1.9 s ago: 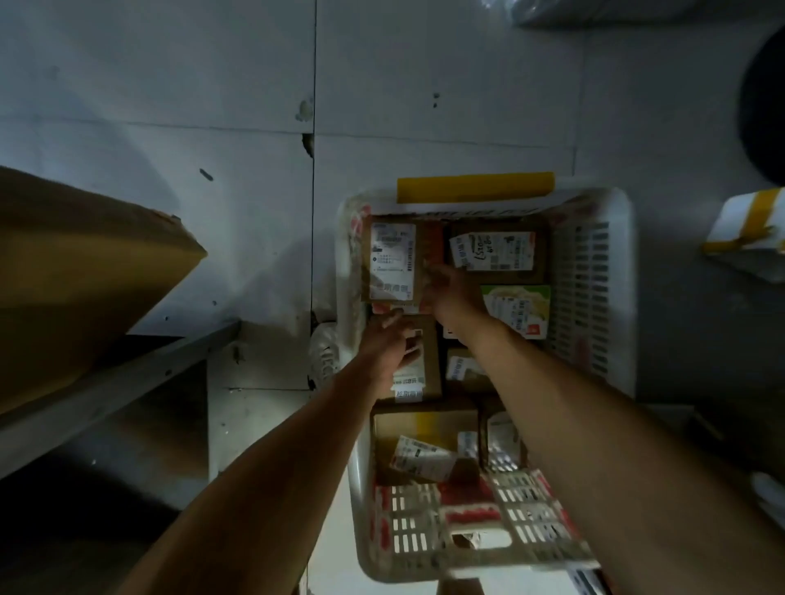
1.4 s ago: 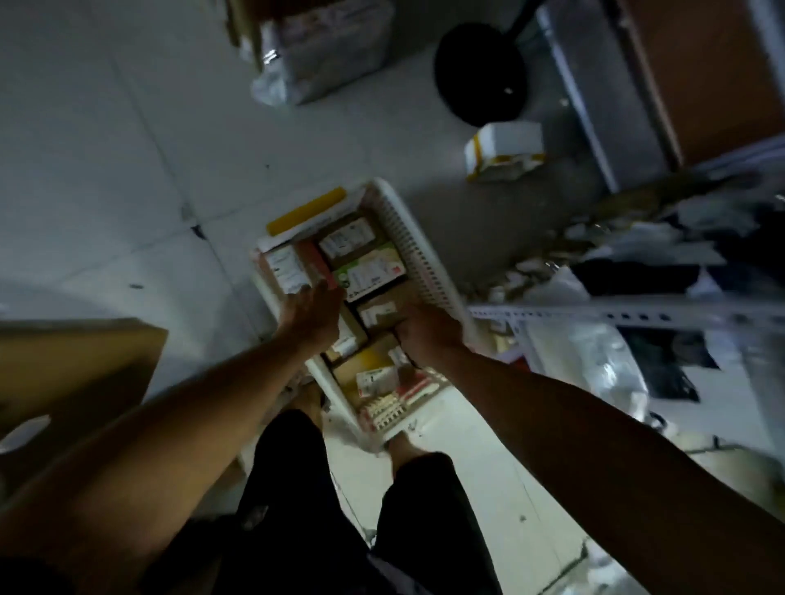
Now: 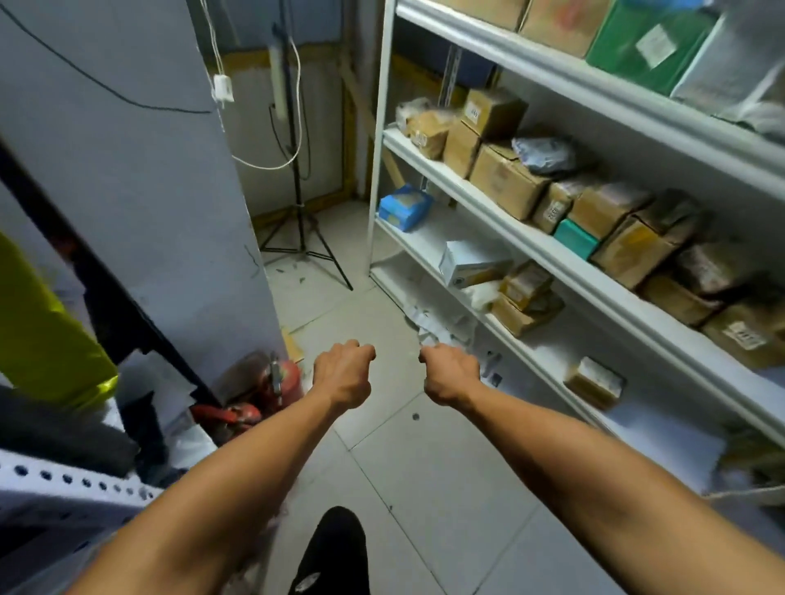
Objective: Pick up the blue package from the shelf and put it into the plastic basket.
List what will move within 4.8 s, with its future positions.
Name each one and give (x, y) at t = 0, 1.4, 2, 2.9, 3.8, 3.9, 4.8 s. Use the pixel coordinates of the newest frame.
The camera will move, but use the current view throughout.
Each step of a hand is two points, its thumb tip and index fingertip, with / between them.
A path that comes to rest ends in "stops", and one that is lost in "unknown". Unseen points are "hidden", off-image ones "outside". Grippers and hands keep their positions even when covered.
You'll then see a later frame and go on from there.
blue box with shipping label: (404, 207) (404, 207) (406, 202) (361, 242) (351, 242) (352, 241) (346, 232)
left hand: (353, 371)/(372, 350) (375, 216)/(380, 212) (391, 199)/(384, 200) (347, 248)/(340, 244) (326, 246)/(328, 230) (333, 249)/(331, 235) (331, 231)/(336, 236)
right hand: (440, 373)/(424, 359) (410, 227)/(411, 223) (404, 214)/(409, 208) (374, 245)/(380, 242) (366, 255)/(367, 247) (363, 247)/(367, 245) (358, 221)/(355, 232)

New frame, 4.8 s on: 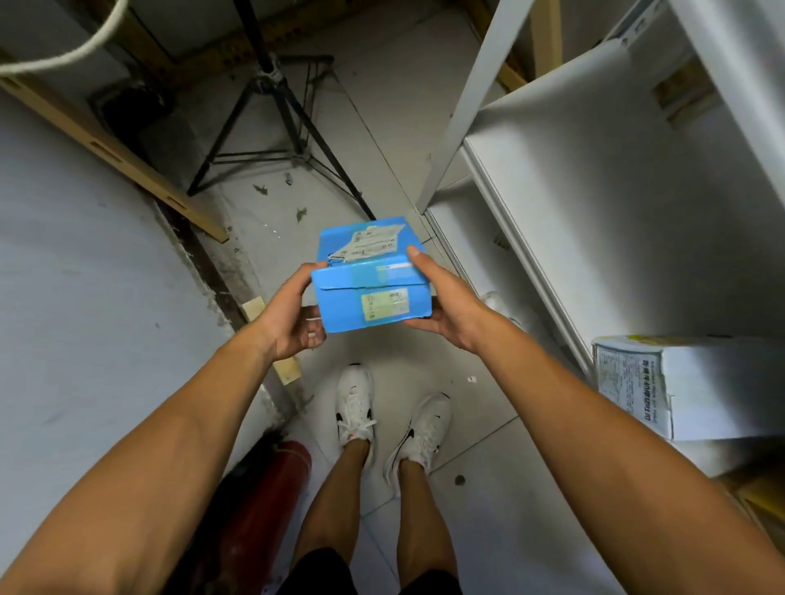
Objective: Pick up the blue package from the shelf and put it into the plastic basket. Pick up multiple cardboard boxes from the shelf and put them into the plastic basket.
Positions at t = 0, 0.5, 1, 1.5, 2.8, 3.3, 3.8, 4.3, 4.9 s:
blue box with shipping label: (372, 275) (396, 269) (541, 187) (562, 134) stops
left hand: (328, 268)/(342, 285) (351, 229)/(361, 227) (456, 218)/(446, 205) (449, 237)/(452, 228) unknown
right hand: (408, 254)/(397, 267) (448, 282)/(417, 298) (522, 241)/(530, 249) (534, 216)/(540, 201) unknown

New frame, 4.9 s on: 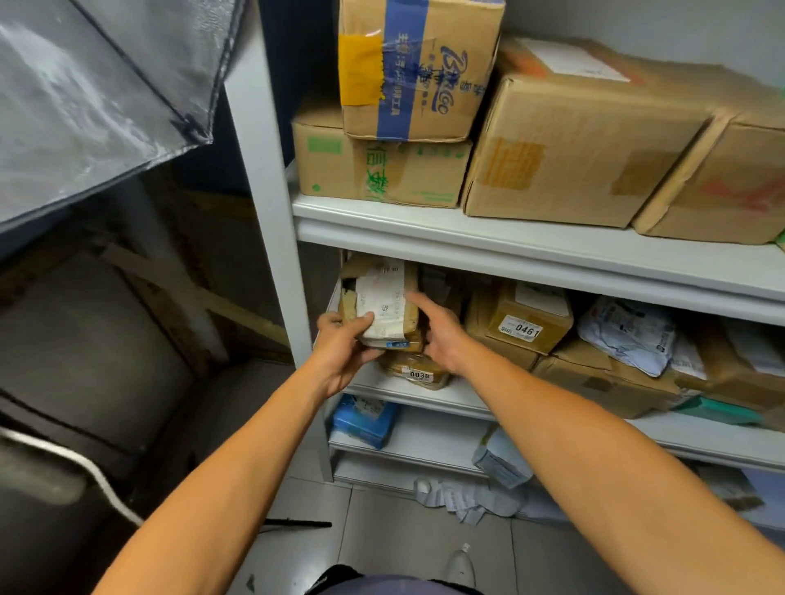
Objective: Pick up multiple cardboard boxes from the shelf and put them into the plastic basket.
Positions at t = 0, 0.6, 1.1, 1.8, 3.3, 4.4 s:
torn cardboard box with red corner: (380, 302) (346, 347) (362, 325) (356, 312) (341, 324) (341, 324)
taped cardboard box labeled 0038: (420, 358) (420, 358) (420, 358) (420, 358) (449, 308) (429, 439)
left hand: (372, 321)/(350, 315) (350, 354)/(366, 355) (365, 344)/(339, 317) (358, 346)/(328, 320) (400, 337)/(381, 339) (380, 467)/(367, 445)
right hand: (402, 299)/(396, 305) (358, 382)/(358, 343) (358, 352)/(373, 322) (389, 334)/(396, 326) (418, 365)/(442, 360) (428, 457)/(453, 450)

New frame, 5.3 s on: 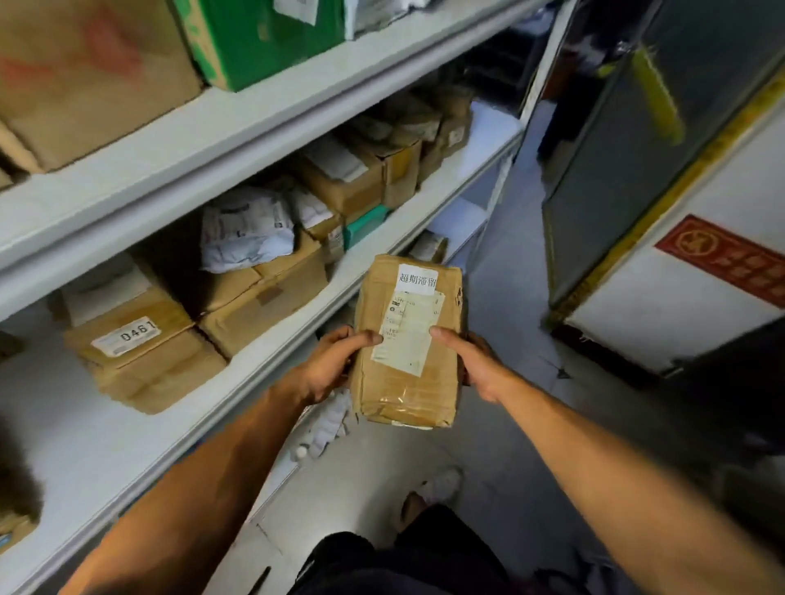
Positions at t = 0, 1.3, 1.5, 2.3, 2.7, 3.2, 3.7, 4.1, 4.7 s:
taped cardboard box labeled 0038: (410, 341) outside outside outside outside outside outside outside outside
left hand: (381, 340)/(371, 344) outside outside outside outside outside outside outside outside
right hand: (427, 329)/(426, 330) outside outside outside outside outside outside outside outside

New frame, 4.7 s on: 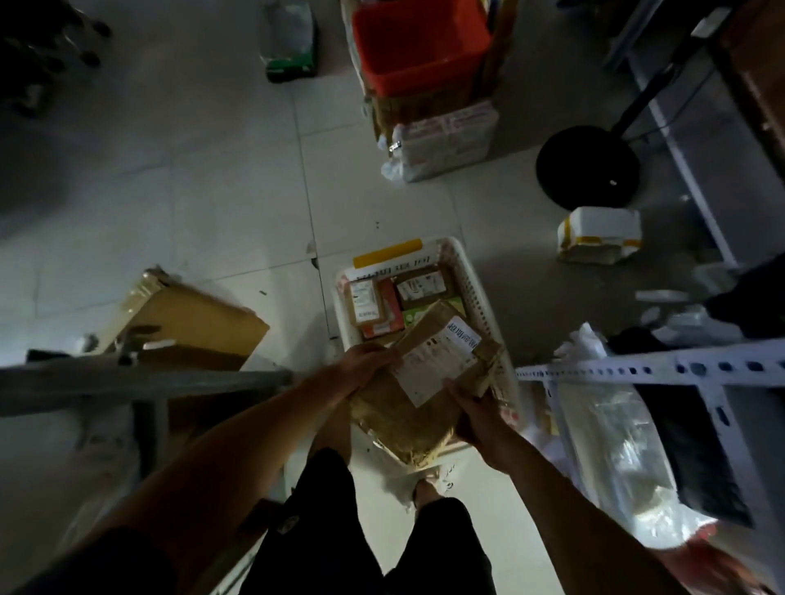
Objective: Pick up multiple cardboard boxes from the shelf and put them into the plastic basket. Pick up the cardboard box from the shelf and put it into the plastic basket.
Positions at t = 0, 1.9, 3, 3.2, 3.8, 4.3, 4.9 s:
taped cardboard box labeled 0038: (424, 384) (419, 278) (411, 268) (411, 268) hidden hidden hidden
left hand: (398, 360)/(398, 360) (391, 287)/(394, 282) (435, 297)/(457, 291) (477, 337)/(495, 333) outside outside unknown
right hand: (440, 387)/(438, 389) (416, 284)/(419, 297) (461, 323)/(479, 321) (483, 365)/(509, 360) outside outside unknown

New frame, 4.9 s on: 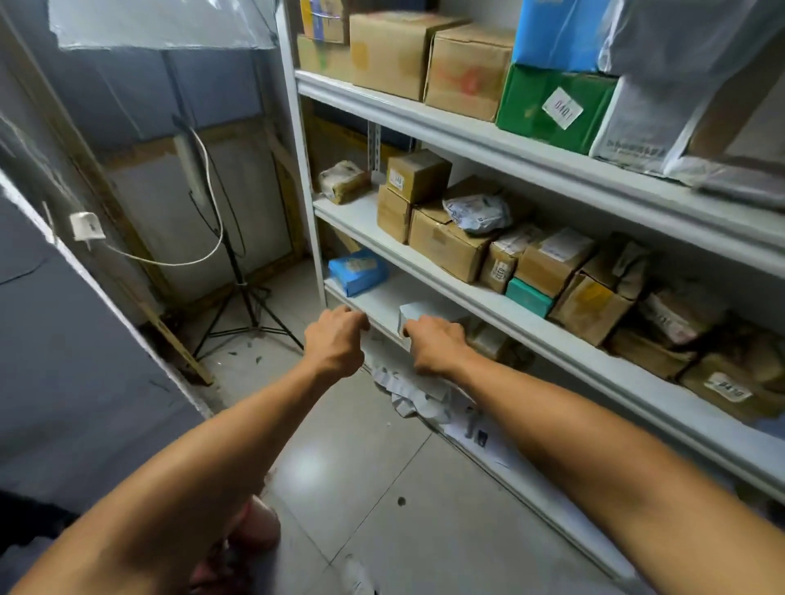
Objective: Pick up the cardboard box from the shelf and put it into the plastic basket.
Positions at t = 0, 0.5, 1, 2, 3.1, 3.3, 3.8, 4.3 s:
small cardboard box labeled 0461: (418, 174) (418, 174) (418, 174) (385, 191) (333, 171) (353, 183) (331, 169) (358, 177)
left hand: (349, 341)/(367, 323) (351, 243)/(364, 232) (384, 190)/(380, 169) (354, 188)/(370, 191) (333, 179)/(334, 170) (324, 183)/(332, 165) (320, 170)/(321, 169) (358, 170)/(360, 175)
right hand: (421, 355)/(410, 336) (407, 262)/(399, 245) (411, 208)/(425, 182) (385, 180)/(412, 206) (338, 164)/(368, 180) (358, 176)/(361, 191) (349, 177)/(344, 184) (364, 223)/(360, 229)

